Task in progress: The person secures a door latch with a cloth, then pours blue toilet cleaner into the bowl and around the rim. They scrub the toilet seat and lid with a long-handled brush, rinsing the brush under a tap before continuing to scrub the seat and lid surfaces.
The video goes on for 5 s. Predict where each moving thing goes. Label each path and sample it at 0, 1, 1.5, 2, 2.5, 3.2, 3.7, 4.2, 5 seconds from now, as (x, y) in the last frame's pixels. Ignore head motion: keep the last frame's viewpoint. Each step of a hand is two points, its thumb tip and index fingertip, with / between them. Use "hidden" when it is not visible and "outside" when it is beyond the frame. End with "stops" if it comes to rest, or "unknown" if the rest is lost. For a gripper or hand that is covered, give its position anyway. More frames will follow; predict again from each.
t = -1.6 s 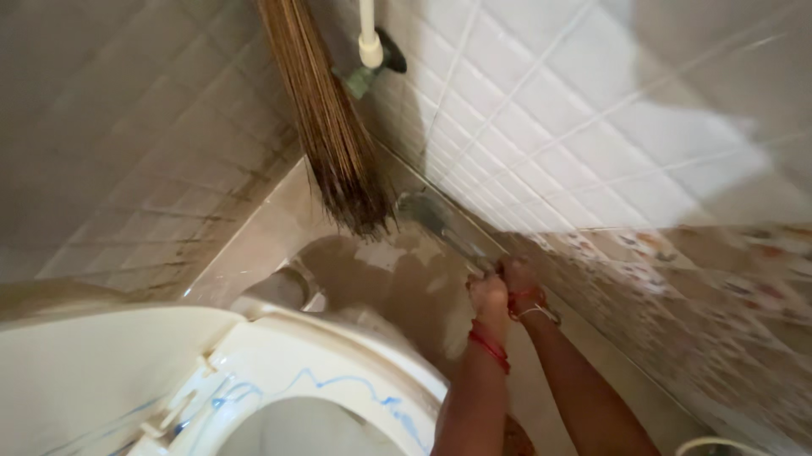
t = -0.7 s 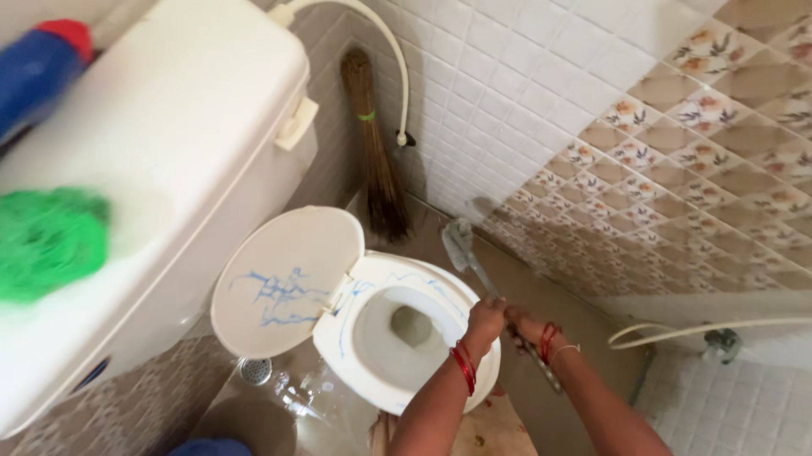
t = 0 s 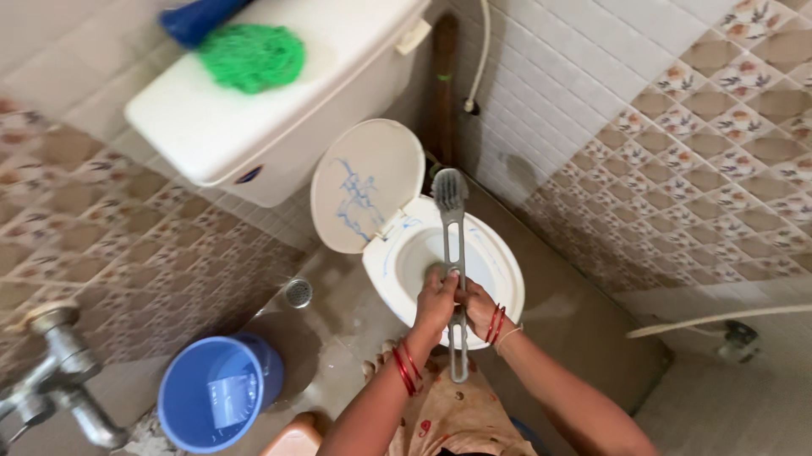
grey long-handled toilet brush: (454, 263) (416, 320) (353, 301) (320, 293) (339, 282) (331, 282) (348, 270) (337, 284) (265, 369)
left hand: (452, 273)/(441, 266) (343, 320)/(349, 318) (312, 334)/(318, 331) (265, 346)/(262, 339) (232, 347)/(223, 316) (235, 333)/(233, 329) (226, 338)/(229, 335) (201, 370)/(203, 368) outside
right hand: (450, 289)/(443, 282) (425, 351)/(428, 350) (384, 335)/(384, 334) (365, 300)/(347, 287) (383, 273)/(377, 265) (372, 276)/(371, 268) (385, 269)/(391, 260) (365, 283)/(374, 271) (275, 366)/(286, 351)

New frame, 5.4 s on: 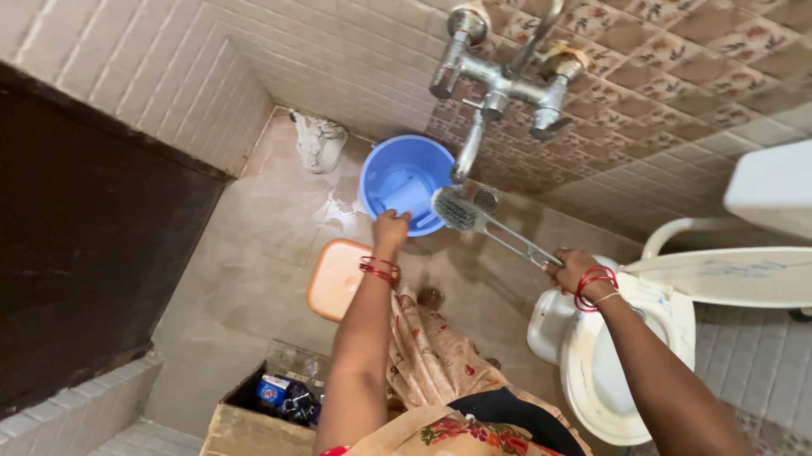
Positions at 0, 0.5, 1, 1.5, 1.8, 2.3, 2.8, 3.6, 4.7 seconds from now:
grey long-handled toilet brush: (527, 248) (584, 290) (645, 377) (646, 375) (657, 321) (622, 290) (649, 282) (620, 285) (669, 292)
left hand: (409, 210)/(396, 210) (531, 253)/(521, 256) (606, 325)/(599, 324) (626, 354)/(606, 350) (622, 333)/(603, 347) (580, 306)/(556, 318) (582, 301)/(569, 299) (568, 308)/(559, 304) (607, 308)/(600, 303)
right hand: (543, 265)/(552, 271) (599, 321)/(600, 327) (648, 414)/(646, 417) (624, 393)/(626, 388) (618, 328)/(621, 329) (611, 292)/(595, 283) (629, 281)/(617, 273) (598, 272)/(589, 282) (646, 268)/(644, 278)

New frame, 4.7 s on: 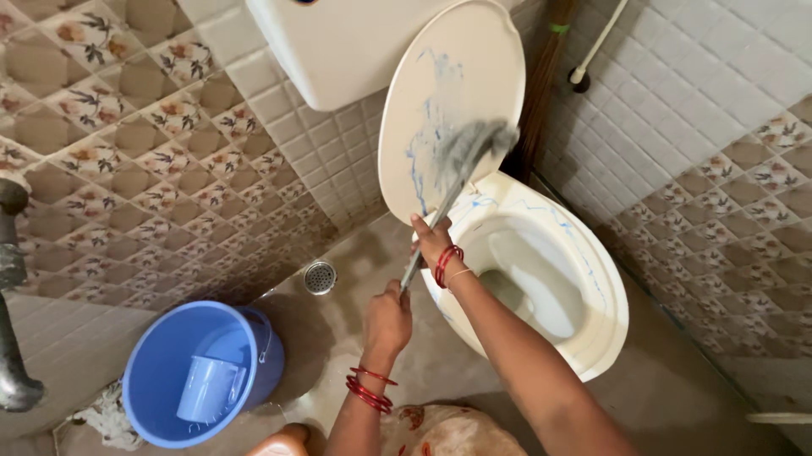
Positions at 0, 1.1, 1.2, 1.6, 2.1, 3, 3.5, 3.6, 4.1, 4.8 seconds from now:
grey long-handled toilet brush: (444, 209) (435, 142) (420, 163) (416, 280) (353, 251) (368, 271) (423, 236) (405, 231) (396, 279) (373, 272)
left hand: (407, 288)/(401, 289) (405, 271)/(403, 274) (397, 284)/(395, 294) (393, 353)/(382, 362) (341, 360)/(341, 364) (368, 375)/(365, 388) (373, 350)/(365, 346) (370, 347)/(358, 331) (357, 367)/(351, 366) (359, 383)/(349, 391)
right hand: (412, 210)/(432, 213) (396, 183)/(428, 167) (377, 200)/(419, 177) (387, 279)/(414, 284) (319, 280)/(353, 260) (341, 304)/(365, 291) (402, 243)/(407, 245) (392, 237)/(398, 242) (380, 265)/(384, 278) (350, 278)/(372, 283)

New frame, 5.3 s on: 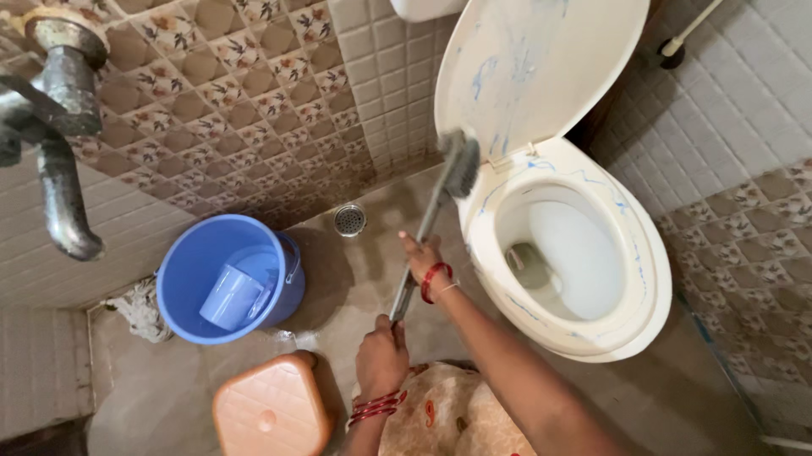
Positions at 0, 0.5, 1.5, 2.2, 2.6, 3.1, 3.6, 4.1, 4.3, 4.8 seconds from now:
grey long-handled toilet brush: (428, 222) (423, 188) (449, 167) (545, 149) (556, 94) (539, 165) (555, 104) (539, 162) (535, 103) (507, 197)
left hand: (401, 321)/(391, 327) (395, 303)/(384, 308) (445, 284)/(445, 295) (491, 238)/(483, 236) (486, 222)/(482, 208) (483, 242)/(478, 239) (477, 216)/(473, 217) (477, 245)/(470, 244) (462, 232)/(462, 226) (454, 266)/(449, 265)
right hand: (402, 231)/(419, 239) (393, 202)/(415, 207) (418, 195)/(454, 193) (524, 132)/(524, 153) (526, 97)/(526, 117) (528, 145)/(518, 168) (524, 99)/(532, 121) (523, 149)/(515, 167) (502, 103)/(513, 116) (487, 192)/(500, 201)

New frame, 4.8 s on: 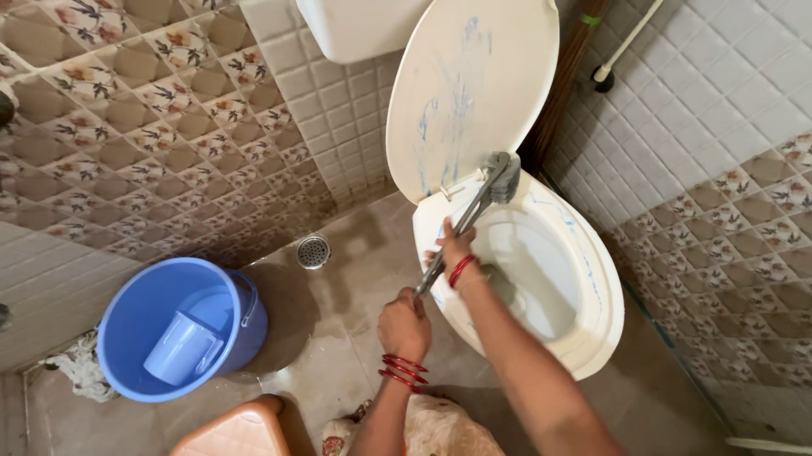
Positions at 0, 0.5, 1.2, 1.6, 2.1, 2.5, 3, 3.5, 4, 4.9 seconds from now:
grey long-handled toilet brush: (464, 223) (450, 139) (444, 132) (435, 229) (431, 156) (426, 229) (420, 194) (414, 187) (404, 249) (402, 252)
left hand: (417, 297)/(413, 297) (392, 273)/(388, 273) (385, 279)/(383, 269) (391, 305)/(386, 304) (379, 296)/(376, 287) (383, 318)/(380, 318) (367, 319)/(364, 310) (358, 318)/(355, 308) (357, 335)/(355, 333) (358, 343)/(354, 340)
right hand: (446, 218)/(461, 226) (404, 194)/(455, 172) (395, 188)/(451, 159) (405, 244)/(440, 232) (383, 206)/(439, 173) (396, 242)/(431, 223) (373, 232)/(426, 201) (369, 224)/(418, 195) (371, 262)/(413, 247) (367, 267)/(412, 252)

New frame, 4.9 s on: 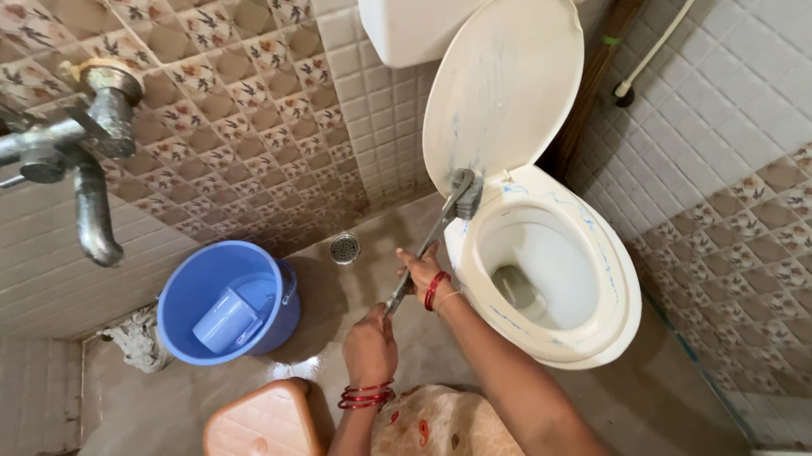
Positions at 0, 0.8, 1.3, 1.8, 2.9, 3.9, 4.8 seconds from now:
grey long-handled toilet brush: (430, 237) (425, 234) (417, 187) (416, 245) (434, 241) (439, 255) (474, 243)
left hand: (387, 313)/(384, 311) (381, 319)/(380, 314) (379, 309)/(376, 308) (380, 327)/(375, 329) (389, 319)/(385, 320) (409, 338)/(411, 347) (450, 324)/(448, 336)
right hand: (397, 251)/(438, 242) (391, 251)/(433, 238) (377, 226)/(426, 192) (386, 261)/(426, 244) (401, 258)/(441, 247) (407, 269)/(456, 250) (448, 259)/(491, 237)

